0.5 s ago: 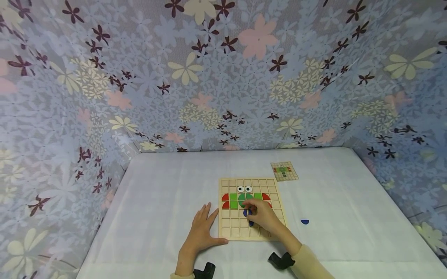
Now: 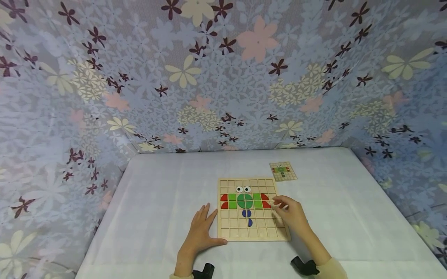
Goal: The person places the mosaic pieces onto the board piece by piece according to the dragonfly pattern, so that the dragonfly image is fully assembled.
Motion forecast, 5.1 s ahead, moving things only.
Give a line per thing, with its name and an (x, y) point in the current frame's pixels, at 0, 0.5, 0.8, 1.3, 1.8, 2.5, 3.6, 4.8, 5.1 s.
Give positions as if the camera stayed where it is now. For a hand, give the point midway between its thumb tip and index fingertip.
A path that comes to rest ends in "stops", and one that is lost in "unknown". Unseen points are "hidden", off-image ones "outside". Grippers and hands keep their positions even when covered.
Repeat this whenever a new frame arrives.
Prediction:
blue semicircle mosaic piece: hidden hidden hidden (308, 229) (308, 229) (304, 226) (258, 218) (248, 226) (249, 225)
right hand: (278, 202) (305, 212) (305, 215) (308, 216) (309, 224) (307, 220) (262, 214) (253, 223) (254, 221)

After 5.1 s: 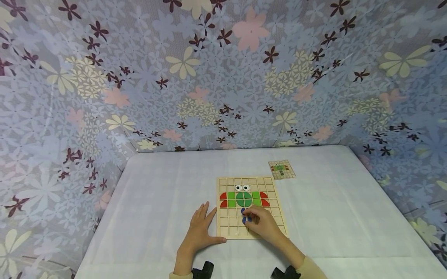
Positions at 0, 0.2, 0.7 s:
right hand: (250, 217) (256, 209) (270, 188)

